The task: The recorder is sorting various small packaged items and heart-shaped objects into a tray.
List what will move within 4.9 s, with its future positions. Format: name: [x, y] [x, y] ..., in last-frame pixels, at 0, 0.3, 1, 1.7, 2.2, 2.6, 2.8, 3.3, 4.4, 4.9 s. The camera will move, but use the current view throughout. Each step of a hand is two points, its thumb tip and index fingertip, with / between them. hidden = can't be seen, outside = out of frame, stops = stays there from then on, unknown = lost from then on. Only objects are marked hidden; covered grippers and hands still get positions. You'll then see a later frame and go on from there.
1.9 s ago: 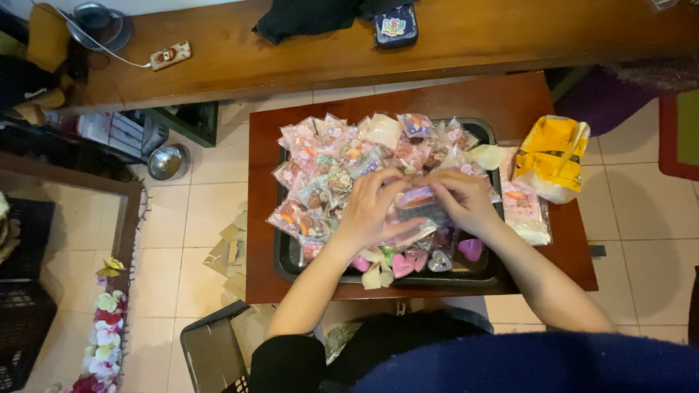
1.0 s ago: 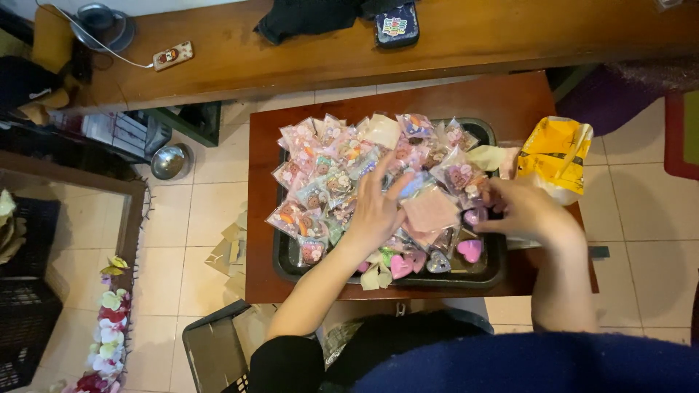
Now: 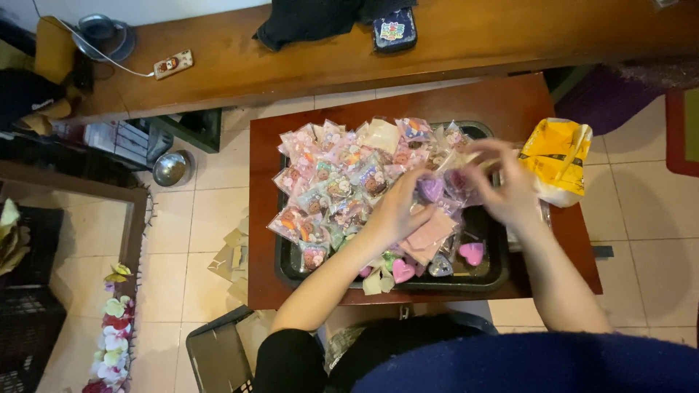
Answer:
cream wiping cloth: [484, 159] [481, 155] [441, 184] [460, 174] [472, 187] [475, 189] [468, 192] [473, 190] [453, 218] [457, 212]
purple and blue heart: [430, 189] [431, 190] [445, 198] [446, 196] [443, 198] [447, 201] [442, 192] [454, 208] [420, 199] [399, 181]
left hand: [434, 206]/[430, 172] [436, 207]/[422, 172] [444, 210]/[425, 180] [445, 216]/[436, 187] [448, 213]/[450, 172] [448, 213]/[445, 184] [440, 212]/[425, 164] [452, 229]/[452, 189] [416, 208]/[423, 188] [398, 175]/[409, 166]
right hand: [462, 177]/[471, 148] [497, 164]/[496, 148] [455, 188]/[452, 176] [467, 175]/[461, 166] [456, 193]/[447, 182] [459, 189]/[443, 178] [450, 204]/[438, 178] [455, 191]/[455, 167] [438, 218]/[432, 205] [439, 201]/[438, 190]

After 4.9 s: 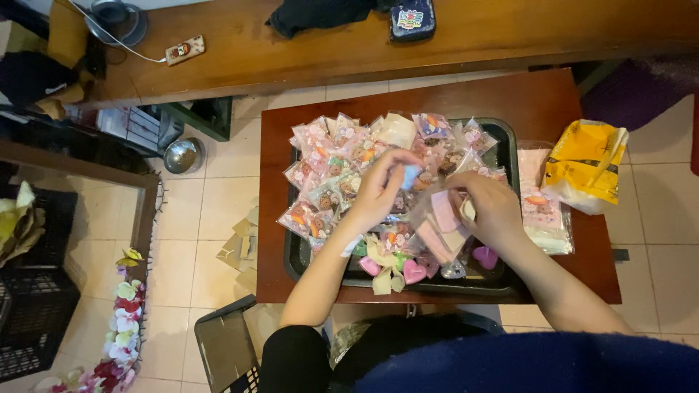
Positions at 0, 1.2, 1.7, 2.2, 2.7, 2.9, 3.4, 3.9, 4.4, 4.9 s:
cream wiping cloth: [469, 210] [514, 175] [498, 180] [516, 174] [501, 187] [493, 196] [468, 210] [465, 194] [466, 192] [510, 189]
purple and blue heart: [410, 176] [437, 218] [437, 209] [438, 210] [438, 210] [421, 196] [397, 184] [412, 200] [439, 185] [468, 169]
small pale pink bag: [443, 210] [473, 178] [464, 188] [470, 192] [459, 173] [454, 174] [421, 174] [447, 208] [441, 209] [419, 179]
clear pack of flat pink bags: [439, 234] [468, 213] [455, 226] [460, 217] [455, 219] [437, 226] stops
left hand: [408, 171]/[420, 161] [449, 229]/[447, 211] [450, 221]/[448, 196] [445, 224]/[436, 210] [448, 215]/[449, 192] [438, 194]/[436, 172] [419, 175]/[422, 165] [439, 202]/[444, 193] [445, 208]/[449, 197] [418, 175]/[418, 169]
right hand: [450, 198]/[450, 187] [497, 161]/[501, 157] [477, 172]/[483, 157] [483, 175]/[492, 155] [476, 176]/[488, 164] [468, 182]/[478, 171] [443, 201]/[447, 184] [437, 204]/[432, 171] [439, 199]/[438, 167] [477, 177]/[485, 157]

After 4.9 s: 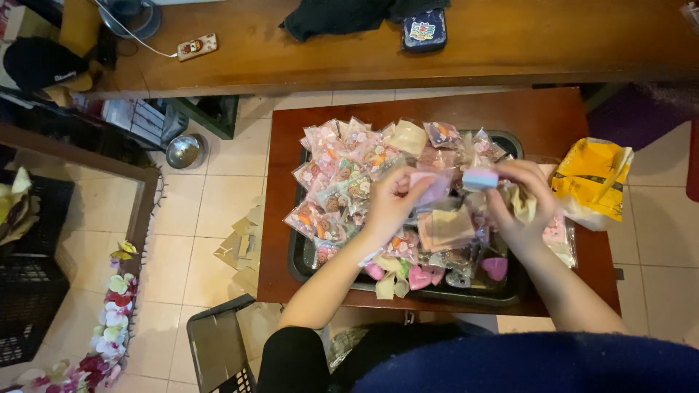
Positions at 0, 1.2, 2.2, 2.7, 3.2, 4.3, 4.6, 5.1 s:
cream wiping cloth: [520, 201] [499, 213] [496, 201] [502, 206] [492, 204] [499, 203] [508, 198] [510, 203]
purple and blue heart: [479, 179] [455, 196] [444, 191] [446, 205] [443, 198] [447, 200] [451, 204] hidden
small pale pink bag: [429, 187] [441, 198] [437, 193] [446, 205] [445, 200] [447, 197] [451, 201] [451, 202]
left hand: [428, 183]/[429, 177] [444, 208]/[440, 181] [442, 204]/[438, 179] [450, 216]/[456, 189] [442, 198]/[443, 174] [428, 188]/[428, 178] [430, 193]/[438, 181] [425, 193]/[431, 192]
right hand: [487, 188]/[496, 169] [469, 204]/[475, 185] [470, 194]/[477, 173] [477, 192]/[476, 189] [461, 201]/[463, 191] [470, 195]/[474, 189] [475, 193]/[470, 184] [483, 197]/[478, 199]

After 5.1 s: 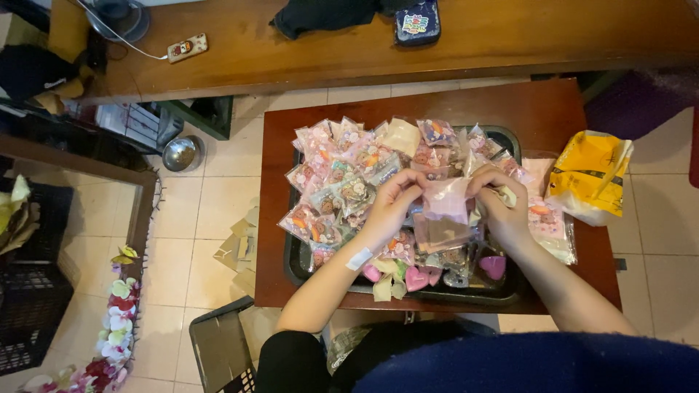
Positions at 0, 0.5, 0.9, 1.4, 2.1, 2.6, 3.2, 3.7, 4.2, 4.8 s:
cream wiping cloth: [505, 196] [512, 198] [500, 193] [506, 188] [513, 199] [502, 254] [463, 188] [465, 194] [449, 177] [448, 183]
bright pink heart: [493, 266] [493, 266] [493, 266] [493, 266] [493, 266] [492, 253] [443, 174] [440, 180] [457, 200] [444, 197]
small pale pink bag: [446, 196] [454, 196] [450, 191] [412, 177] hidden hidden hidden hidden hidden hidden
clear pack of flat pink bags: [442, 230] [442, 230] [442, 230] [442, 230] [453, 218] [455, 222] [445, 254] stops
left hand: [419, 188]/[425, 187] [430, 189]/[436, 181] [428, 189]/[432, 181] [389, 163]/[381, 141] [455, 233]/[452, 222] [451, 229]/[440, 219] [448, 239]/[436, 227] [439, 200]/[441, 167] [449, 216]/[448, 190] [448, 212]/[440, 179]
right hand: [477, 191]/[472, 193] [487, 191]/[481, 194] [468, 189]/[477, 173] [494, 169]/[492, 155] [487, 198]/[487, 188] [494, 270]/[494, 237] [440, 185]/[444, 162] [440, 197]/[454, 157] [470, 175]/[438, 171] [464, 184]/[432, 176]

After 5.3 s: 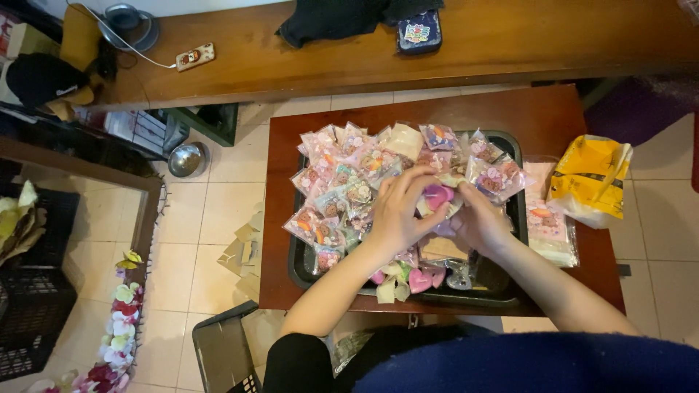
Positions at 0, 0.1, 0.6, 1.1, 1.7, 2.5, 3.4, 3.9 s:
cream wiping cloth: [449, 186] [451, 188] [454, 181] [428, 160] [431, 159] [428, 165] [439, 158] [433, 170]
bright pink heart: [436, 196] [432, 192] [434, 195] [405, 184] [409, 184] [404, 182] [410, 180] [405, 183]
left hand: [445, 208]/[436, 182] [443, 205]/[430, 178] [447, 214]/[436, 179] [424, 207]/[411, 165] [417, 203]/[411, 164] [414, 201]/[407, 168] [418, 198]/[413, 159] [418, 196]/[412, 157]
right hand: [463, 185]/[438, 182] [466, 192]/[435, 179] [455, 193]/[446, 168] [432, 182]/[426, 173] [433, 171]/[425, 160] [424, 181]/[421, 160] [430, 173]/[427, 162] [422, 179]/[429, 164]

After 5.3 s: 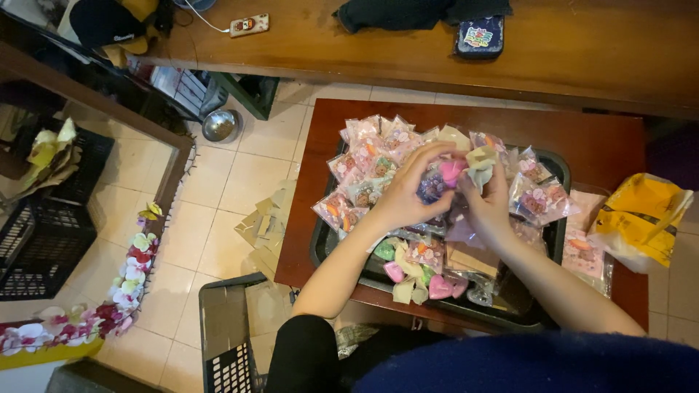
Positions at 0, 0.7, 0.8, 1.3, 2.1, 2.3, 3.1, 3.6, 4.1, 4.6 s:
cream wiping cloth: [481, 166] [490, 167] [491, 168] [474, 159] [480, 169] [483, 157] [502, 210] [512, 207] [568, 191] [547, 205]
bright pink heart: [451, 170] [455, 172] [458, 178] [459, 179] [450, 178] [454, 181] [475, 192] [482, 200] [552, 168] [534, 186]
clear pack of flat pink bags: [472, 258] [472, 258] [472, 258] [472, 258] [472, 258] [472, 258] [472, 258] [472, 258] [491, 243] [489, 244]
left hand: [451, 194]/[449, 147] [450, 190]/[445, 146] [449, 193]/[453, 152] [453, 196]/[460, 161] [456, 199]/[439, 150] [458, 202]/[444, 153] [474, 208]/[470, 169] [483, 223]/[476, 168] [482, 264]/[491, 245] [490, 252]/[466, 238]
right hand: [463, 176]/[475, 151] [497, 167]/[469, 157] [507, 164]/[465, 158] [482, 166]/[459, 168] [467, 179]/[458, 173] [478, 170]/[467, 165] [478, 210]/[485, 177] [489, 214]/[489, 189] [547, 177]/[562, 157] [540, 194]/[540, 174]

